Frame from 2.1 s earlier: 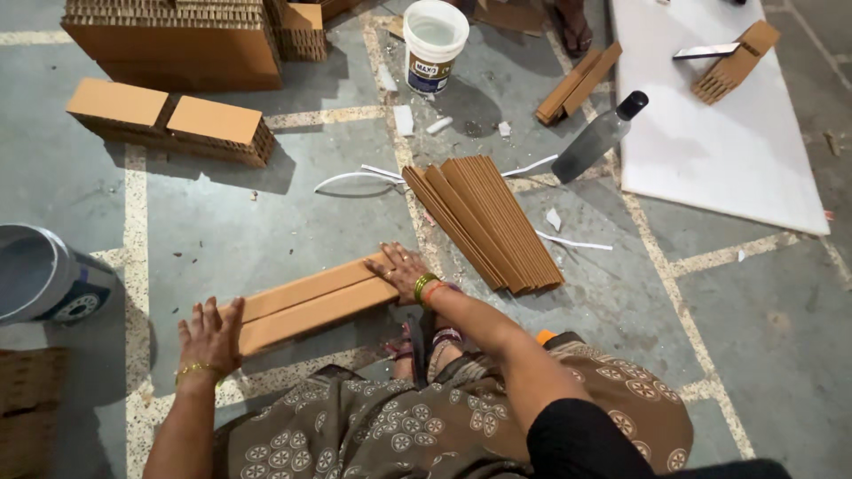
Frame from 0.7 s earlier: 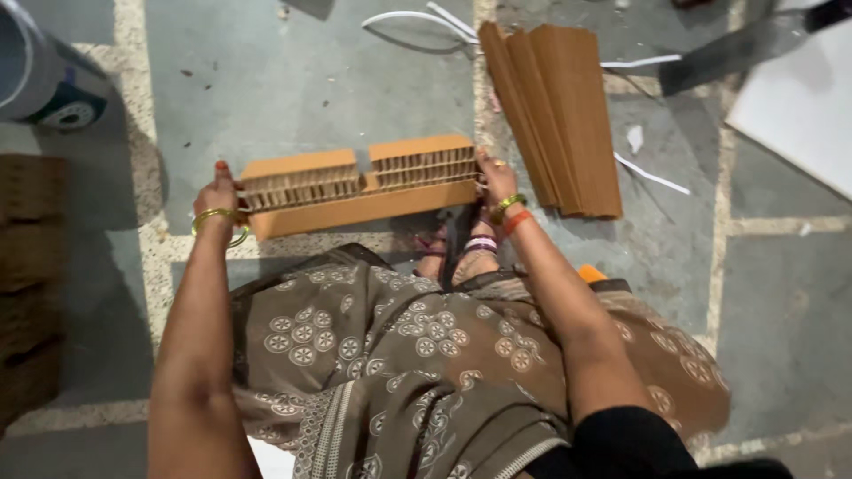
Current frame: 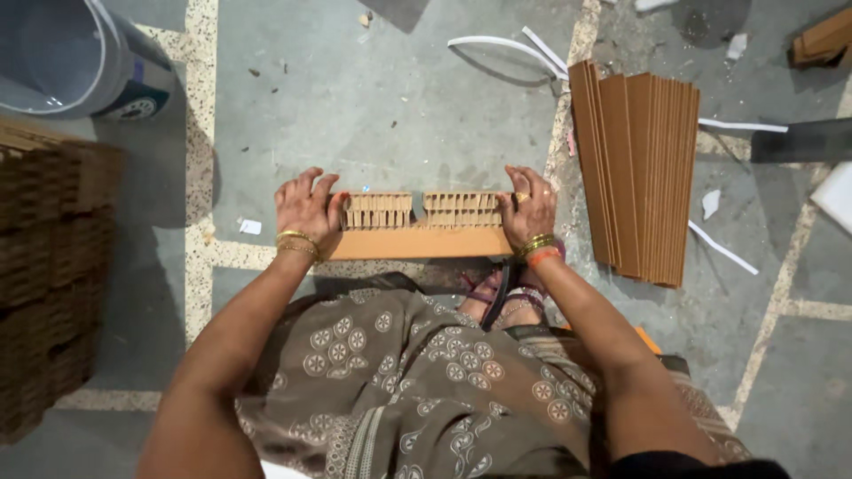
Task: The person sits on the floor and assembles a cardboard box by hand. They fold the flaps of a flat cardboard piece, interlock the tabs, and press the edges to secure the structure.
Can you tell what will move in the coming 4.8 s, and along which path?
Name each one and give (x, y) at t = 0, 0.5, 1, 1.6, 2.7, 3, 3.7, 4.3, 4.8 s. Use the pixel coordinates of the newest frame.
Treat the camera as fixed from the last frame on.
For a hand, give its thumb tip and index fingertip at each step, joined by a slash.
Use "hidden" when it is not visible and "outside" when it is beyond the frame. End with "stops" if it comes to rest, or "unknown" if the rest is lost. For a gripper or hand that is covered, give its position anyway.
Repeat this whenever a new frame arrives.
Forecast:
left hand: (341, 195)/(334, 174) (380, 194)/(371, 172) (402, 193)/(400, 170) (351, 206)/(347, 184) (412, 195)/(414, 165) (409, 196)/(412, 169) (341, 197)/(338, 171) (344, 195)/(344, 171) (413, 212)/(412, 181)
right hand: (499, 190)/(511, 164) (450, 199)/(453, 170) (409, 199)/(406, 175) (487, 193)/(501, 164) (422, 191)/(425, 163) (427, 188)/(424, 162) (496, 189)/(507, 163) (486, 185)/(499, 157) (418, 197)/(412, 165)

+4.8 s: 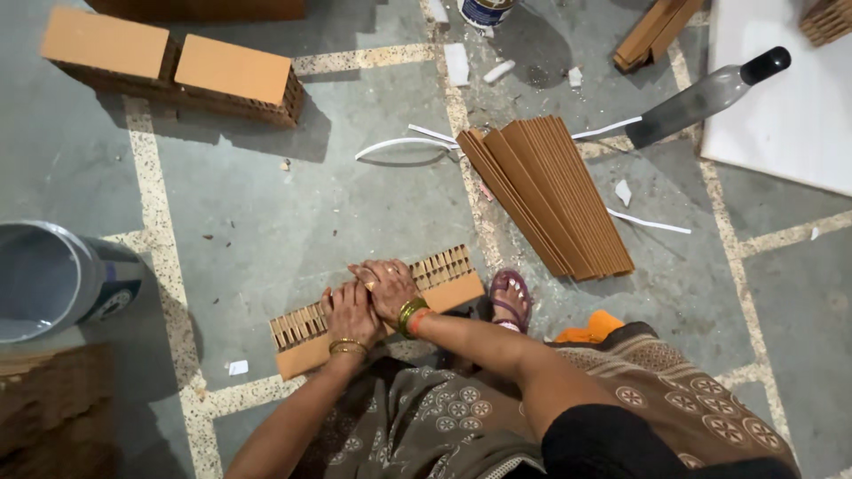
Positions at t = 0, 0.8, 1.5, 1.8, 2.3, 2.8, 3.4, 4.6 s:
notched honeycomb cardboard block with edge strips: (378, 311) (380, 317) (375, 313) (375, 310) (380, 310) (377, 312) (377, 312) (370, 295)
left hand: (371, 303)/(361, 278) (299, 324)/(288, 305) (308, 314)/(298, 296) (368, 300)/(355, 283) (367, 297)/(359, 282) (302, 317)/(293, 301) (289, 315)/(279, 300) (243, 321)/(264, 324)
right hand: (368, 289)/(353, 266) (430, 262)/(429, 238) (414, 266)/(412, 241) (362, 295)/(351, 270) (362, 292)/(353, 269) (428, 262)/(427, 238) (431, 264)/(432, 240) (476, 252)/(467, 261)

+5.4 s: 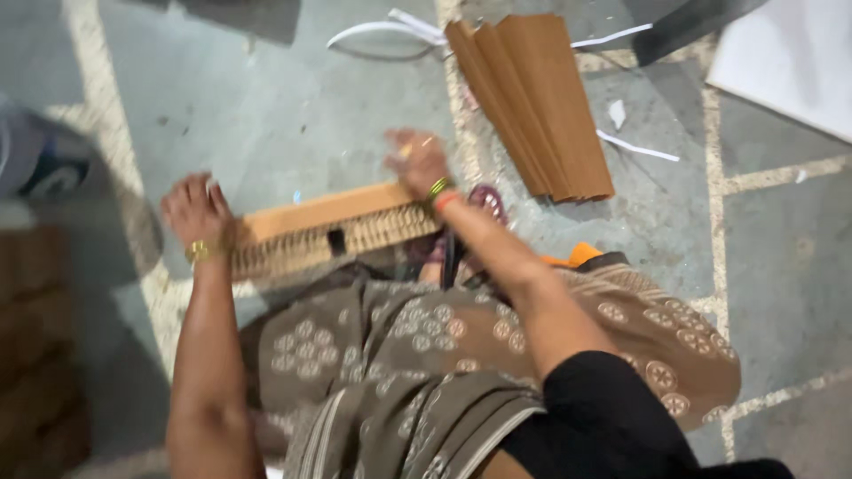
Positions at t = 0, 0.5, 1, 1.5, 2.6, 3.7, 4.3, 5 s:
left hand: (215, 186)/(208, 175) (237, 189)/(238, 192) (315, 191)/(308, 192) (323, 176)/(317, 182) (228, 196)/(230, 200) (329, 175)/(322, 180) (229, 193)/(237, 200) (319, 188)/(314, 199)
right hand: (384, 163)/(388, 140) (386, 168)/(388, 144) (331, 192)/(334, 182) (330, 184)/(330, 166) (396, 157)/(396, 150) (337, 176)/(344, 173) (393, 159)/(395, 152) (334, 183)/(339, 175)

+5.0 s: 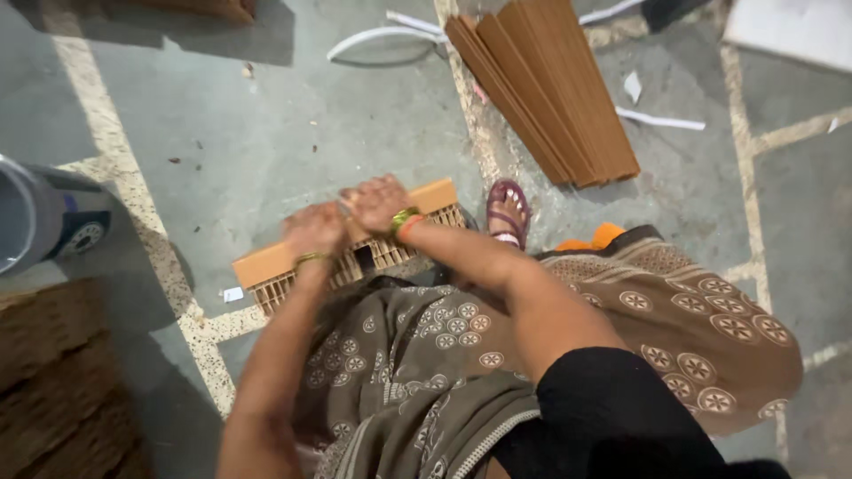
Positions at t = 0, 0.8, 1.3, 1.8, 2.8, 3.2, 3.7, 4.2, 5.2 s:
left hand: (331, 206)/(327, 217) (325, 204)/(322, 218) (248, 224)/(255, 237) (262, 220)/(253, 225) (332, 200)/(328, 209) (247, 233)/(250, 243) (250, 233)/(250, 239) (338, 204)/(333, 212) (231, 236)/(244, 243)
right hand: (346, 201)/(349, 190) (353, 193)/(353, 181) (411, 167)/(408, 158) (395, 175)/(401, 176) (354, 193)/(367, 199) (411, 169)/(411, 165) (405, 174)/(405, 172) (339, 203)/(337, 181) (399, 171)/(398, 162)

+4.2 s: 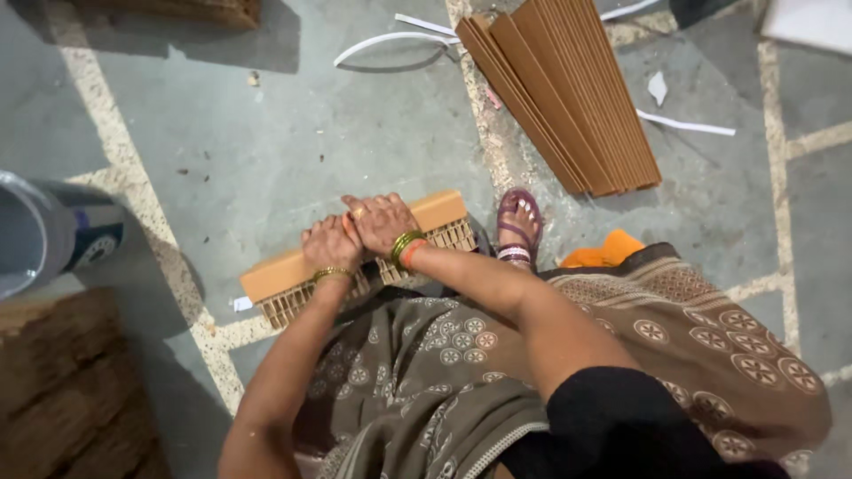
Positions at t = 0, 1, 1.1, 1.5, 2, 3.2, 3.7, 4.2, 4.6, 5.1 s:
notched honeycomb cardboard block with edge strips: (359, 258) (359, 258) (358, 254) (359, 256) (356, 254) (360, 250) (362, 254) (355, 241) (361, 246) (358, 256)
left hand: (347, 217)/(343, 224) (242, 251)/(255, 257) (244, 248)/(260, 255) (256, 249)/(256, 257) (351, 217)/(348, 220) (255, 245)/(267, 254) (297, 233)/(284, 232) (357, 203)/(355, 213) (344, 212)/(341, 218) (252, 250)/(258, 258)
right hand: (348, 218)/(346, 195) (407, 184)/(407, 174) (408, 182)/(409, 173) (405, 187)/(411, 186) (355, 212)/(359, 207) (421, 179)/(418, 175) (401, 190)/(406, 184) (364, 203)/(366, 200) (377, 200)/(383, 194) (406, 184)/(407, 183)

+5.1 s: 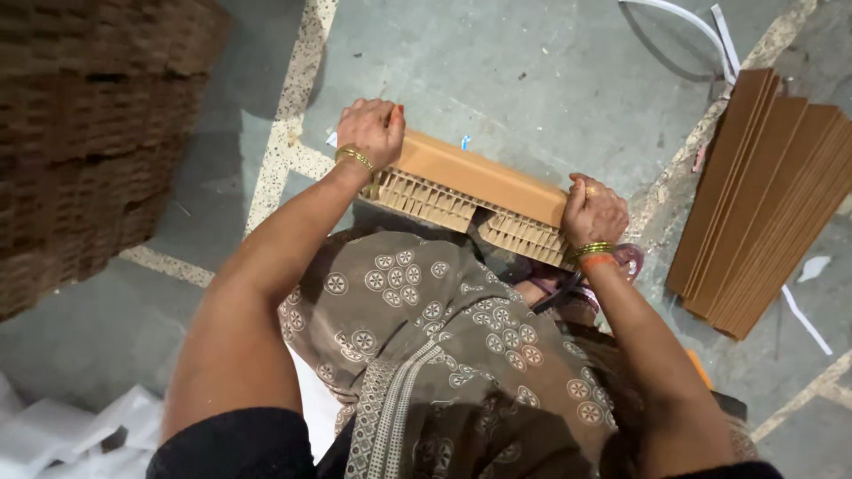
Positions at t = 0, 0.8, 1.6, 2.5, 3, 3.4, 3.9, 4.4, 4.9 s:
left hand: (398, 111)/(392, 121) (518, 156)/(501, 162) (479, 144)/(456, 149) (413, 121)/(400, 123) (500, 160)/(484, 160) (498, 155)/(485, 159) (403, 117)/(396, 119) (401, 121)/(394, 125) (355, 87)/(355, 125)
right hand: (579, 180)/(573, 176) (519, 162)/(526, 175) (538, 166)/(545, 180) (579, 185)/(574, 189) (506, 162)/(503, 162) (507, 161)/(505, 163) (585, 186)/(584, 189) (581, 192)/(580, 191) (616, 188)/(591, 206)

